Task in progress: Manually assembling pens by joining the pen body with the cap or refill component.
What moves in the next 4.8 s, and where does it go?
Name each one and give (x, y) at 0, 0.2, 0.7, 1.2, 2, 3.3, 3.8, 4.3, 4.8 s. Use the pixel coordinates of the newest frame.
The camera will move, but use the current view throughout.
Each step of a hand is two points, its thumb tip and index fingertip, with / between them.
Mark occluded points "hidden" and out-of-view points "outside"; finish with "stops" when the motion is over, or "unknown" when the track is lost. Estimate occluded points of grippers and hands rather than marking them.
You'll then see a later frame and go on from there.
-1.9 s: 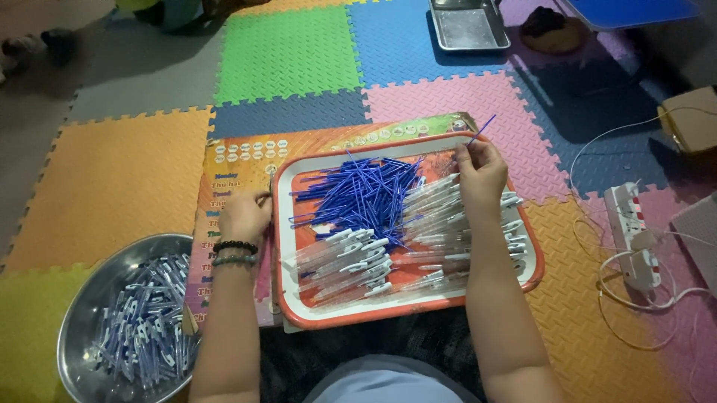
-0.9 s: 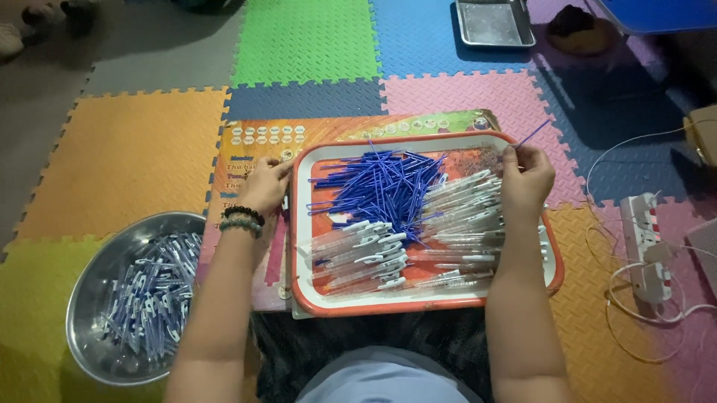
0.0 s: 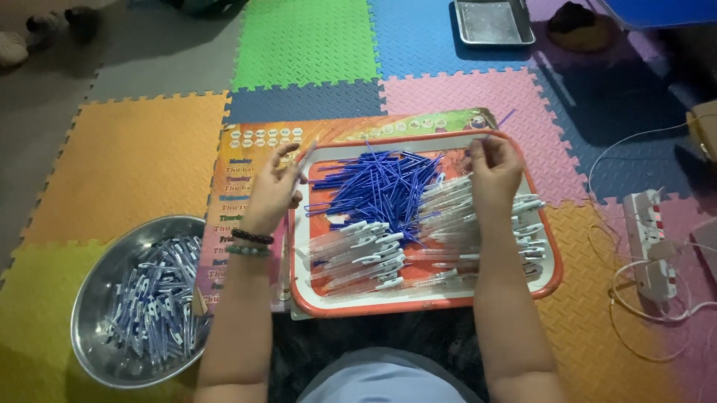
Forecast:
blue pen refill: (496, 127) (477, 131) (462, 142) (435, 158) (411, 174) (415, 165) (429, 168) (448, 161) (433, 166)
clear pen with white clip: (300, 161) (321, 160) (373, 173) (367, 203) (371, 207) (374, 212) (376, 217) (376, 221) (371, 215)
left hand: (296, 161)/(294, 147) (307, 178)/(319, 166) (365, 188)/(358, 162) (359, 188)/(362, 172) (368, 196)/(372, 174) (374, 203)/(379, 184) (374, 208)/(382, 191) (375, 213)/(383, 193) (370, 206)/(378, 186)
right hand: (475, 141)/(479, 141) (459, 142)/(462, 144) (455, 145)/(446, 151) (403, 171)/(407, 169) (382, 181)/(388, 177) (394, 170)/(391, 171) (399, 166)/(396, 173) (424, 151)/(416, 158) (402, 168)/(405, 175)

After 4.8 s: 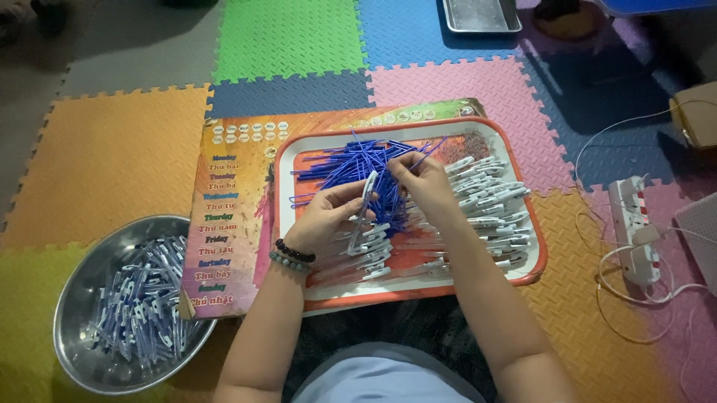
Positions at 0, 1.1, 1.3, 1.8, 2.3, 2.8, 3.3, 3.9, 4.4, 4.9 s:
blue pen refill: (422, 158) (410, 163) (414, 164) (411, 166) (400, 166) (395, 159) (502, 110) (408, 156) hidden hidden
clear pen with white clip: (362, 209) (311, 178) (297, 180) (325, 181) (314, 185) (344, 188) hidden hidden hidden hidden
left hand: (360, 200)/(368, 179) (295, 152)/(328, 165) (285, 156)/(315, 166) (334, 183)/(340, 177) (321, 181)/(327, 184) (358, 196)/(364, 190) (356, 244)/(356, 216) (372, 267)/(370, 232) (360, 269)/(358, 234) (132, 253)/(126, 237)
right hand: (391, 160)/(395, 168) (387, 169)/(388, 166) (391, 165)/(390, 165) (381, 171)/(383, 174) (370, 189)/(390, 146) (383, 165)/(381, 168) (486, 119)/(483, 128) (384, 183)/(381, 176) (362, 203)/(372, 199) (370, 204)/(376, 201)

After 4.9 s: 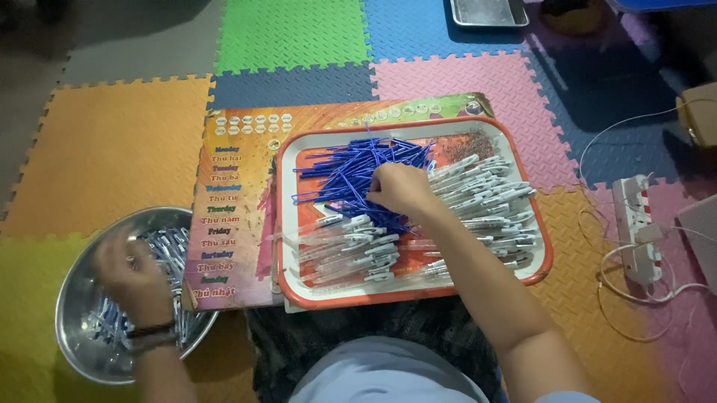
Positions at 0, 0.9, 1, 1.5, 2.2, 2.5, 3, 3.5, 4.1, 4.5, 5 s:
blue pen refill: hidden (512, 117) (511, 116) (503, 115) (393, 138) (373, 146) (379, 153) (367, 148) (391, 141) (389, 145) (385, 153)
bunch of clear pens: hidden hidden (174, 305) (102, 282) (255, 173) (257, 182) (258, 193) (274, 193) stops
clear pen with white clip: hidden hidden hidden hidden hidden hidden hidden (232, 195) (273, 175) (347, 189) (350, 192)
left hand: (134, 244)/(128, 228) (190, 305)/(182, 303) (185, 301)/(177, 302) (114, 292)/(102, 294) (262, 185)/(243, 175) (267, 191)/(244, 171) (240, 204)/(230, 181) (234, 208)/(224, 193) (254, 174)/(240, 164) (338, 199)/(338, 177) (350, 189)/(349, 163)
right hand: (374, 199)/(380, 196) (503, 132)/(511, 134) (503, 130)/(510, 131) (491, 128)/(499, 125) (389, 146)/(381, 164) (374, 152)/(358, 167) (367, 170)/(353, 153) (363, 174)/(354, 168) (378, 154)/(372, 159) (374, 163)/(371, 165) (367, 164)/(369, 161)

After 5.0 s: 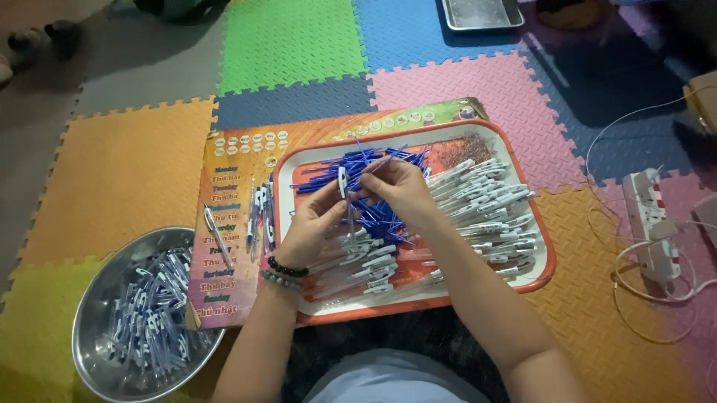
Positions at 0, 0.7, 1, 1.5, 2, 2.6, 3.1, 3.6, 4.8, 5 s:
blue pen refill: (381, 165) (375, 173) (376, 176) (377, 178) (377, 178) (374, 187) (388, 179) (403, 167) (426, 155) (411, 165)
clear pen with white clip: (347, 205) (348, 203) (347, 203) (347, 206) (347, 206) (349, 208) (355, 230) (353, 230) (352, 230) (348, 226)
left hand: (347, 202)/(346, 176) (350, 208)/(350, 181) (349, 207)/(349, 180) (348, 205)/(348, 181) (346, 205)/(346, 182) (348, 205)/(347, 183) (360, 227)/(362, 201) (356, 224)/(362, 202) (355, 223)/(360, 199) (352, 217)/(353, 190)
right hand: (363, 176)/(365, 173) (356, 189)/(356, 183) (351, 194)/(356, 187) (352, 193)/(355, 188) (350, 194)/(354, 189) (347, 194)/(346, 188) (357, 177)/(366, 190) (374, 166)/(365, 169) (393, 151)/(386, 147) (381, 171)/(378, 167)

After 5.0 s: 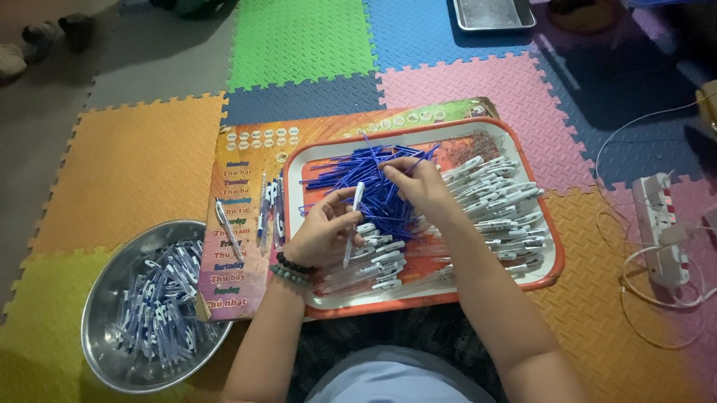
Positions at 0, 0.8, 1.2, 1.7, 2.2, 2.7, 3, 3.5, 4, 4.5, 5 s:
blue pen refill: (417, 163) (391, 169) (379, 171) (379, 170) (499, 121) (507, 120) (512, 115) (511, 115) (469, 126) (426, 146) (390, 168)
clear pen with white clip: (353, 223) (333, 218) (324, 222) (331, 224) (350, 230) hidden hidden hidden hidden hidden hidden
clear pen with white clip: (262, 212) (262, 212) (262, 212) (262, 212) (262, 212) (262, 212) (262, 212) (259, 219) (245, 166) (357, 193) (349, 194)
left hand: (357, 214)/(358, 188) (341, 201)/(350, 202) (333, 206)/(346, 184) (340, 208)/(351, 181) (352, 235)/(359, 225) (247, 207)/(246, 196) (264, 212)/(254, 208) (260, 230)/(257, 220) (255, 187)/(256, 173) (339, 184)/(322, 165) (329, 178)/(330, 164)
right hand: (387, 169)/(384, 165) (363, 188)/(349, 194) (388, 167)/(385, 161) (387, 168)/(383, 169) (484, 124)/(483, 129) (499, 130)/(494, 129) (498, 126)/(493, 127) (483, 129)/(487, 127) (443, 131)/(448, 132) (399, 154)/(402, 152) (361, 183)/(366, 178)

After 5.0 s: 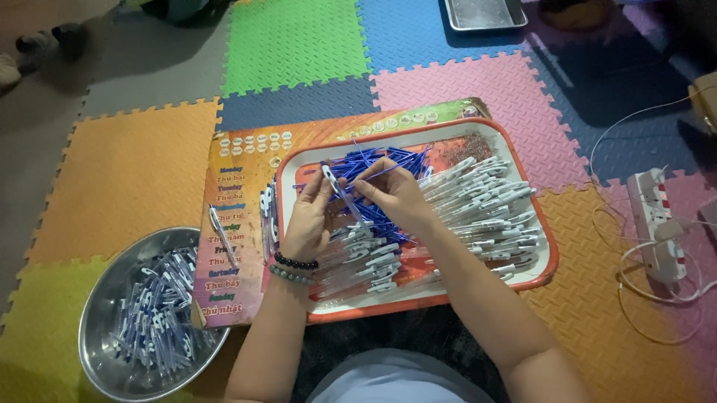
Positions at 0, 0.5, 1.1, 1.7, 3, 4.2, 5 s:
blue pen refill: (387, 170) (384, 172) (382, 174) (386, 171) (393, 168) (416, 161) hidden
clear pen with white clip: (344, 197) (352, 200) (353, 200) (355, 203) (351, 205) (353, 230) (339, 215)
left hand: (326, 181)/(327, 166) (353, 203)/(333, 160) (355, 204)/(333, 158) (356, 202)/(334, 161) (357, 203)/(339, 162) (358, 221)/(361, 183) (347, 200)/(355, 192)
right hand: (357, 185)/(362, 179) (359, 187)/(364, 179) (356, 191)/(363, 183) (360, 179)/(368, 177) (364, 177)/(369, 170) (390, 164)/(389, 176) (369, 177)/(358, 186)

